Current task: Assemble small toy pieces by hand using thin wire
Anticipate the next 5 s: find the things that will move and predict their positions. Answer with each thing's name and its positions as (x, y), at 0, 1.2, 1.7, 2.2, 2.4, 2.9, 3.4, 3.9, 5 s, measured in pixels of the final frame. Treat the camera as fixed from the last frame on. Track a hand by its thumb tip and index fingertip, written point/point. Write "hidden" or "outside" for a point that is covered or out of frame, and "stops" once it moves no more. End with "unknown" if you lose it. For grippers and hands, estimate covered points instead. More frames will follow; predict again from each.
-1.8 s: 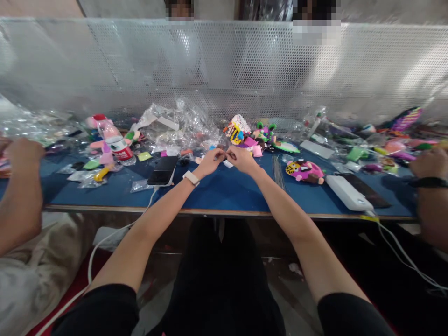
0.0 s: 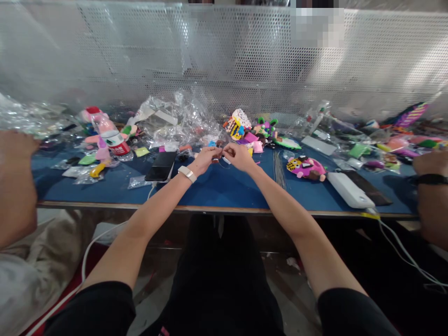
left hand: (224, 147)/(220, 153) (223, 150)/(223, 150) (225, 157)/(224, 157) (226, 150)/(222, 155) (225, 147)/(221, 154) (222, 149)/(226, 150) (222, 150)/(225, 145) (222, 153)/(224, 151) (223, 144)/(222, 151)

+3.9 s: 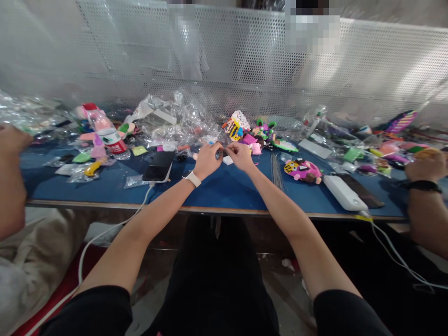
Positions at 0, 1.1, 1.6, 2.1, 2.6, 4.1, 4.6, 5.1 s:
left hand: (221, 153)/(223, 151) (222, 145)/(221, 151) (222, 150)/(223, 150) (222, 150)/(223, 150) (225, 151)/(226, 153) (226, 150)/(224, 151) (225, 151)/(223, 152) (223, 143)/(220, 143)

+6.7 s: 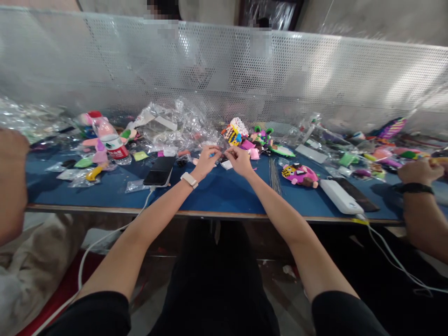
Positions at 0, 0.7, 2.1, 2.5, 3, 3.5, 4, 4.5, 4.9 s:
left hand: (222, 152)/(222, 157) (219, 156)/(220, 154) (220, 159)/(221, 160) (223, 157)/(220, 160) (222, 155)/(220, 154) (220, 154)/(221, 157) (224, 157)/(222, 159) (220, 163)/(219, 165) (219, 160)/(220, 160)
right hand: (224, 152)/(226, 156) (223, 155)/(224, 159) (225, 157)/(222, 158) (224, 158)/(222, 161) (223, 157)/(223, 160) (224, 156)/(223, 158) (224, 157)/(223, 161) (219, 161)/(217, 164) (224, 158)/(223, 161)

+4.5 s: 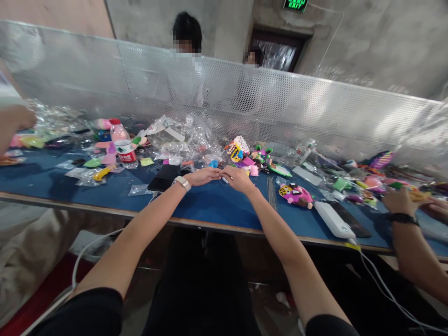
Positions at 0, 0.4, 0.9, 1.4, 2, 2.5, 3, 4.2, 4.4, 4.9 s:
right hand: (222, 173)/(219, 176) (226, 171)/(225, 174) (226, 171)/(225, 173) (225, 171)/(224, 172) (225, 170)/(223, 172) (224, 171)/(223, 174) (224, 171)/(222, 174) (224, 172)/(223, 175) (224, 173)/(224, 175) (226, 168)/(226, 169)

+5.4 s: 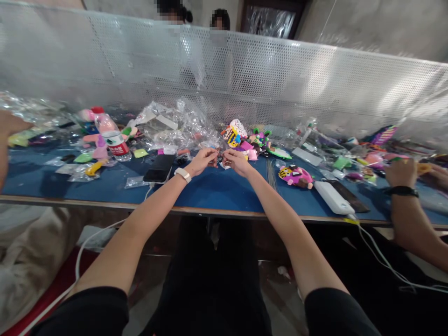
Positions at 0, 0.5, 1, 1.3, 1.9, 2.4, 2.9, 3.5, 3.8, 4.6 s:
left hand: (220, 153)/(218, 157) (219, 150)/(217, 154) (215, 146)/(213, 152) (216, 148)/(215, 153) (220, 161)/(218, 163) (219, 161)/(216, 166) (218, 161)/(217, 166) (223, 158)/(218, 165) (224, 160)/(216, 167) (222, 156)/(218, 150)
right hand: (223, 154)/(223, 156) (222, 153)/(222, 156) (219, 161)/(220, 158) (219, 163)/(220, 160) (223, 162)/(221, 160) (222, 161)/(221, 161) stops

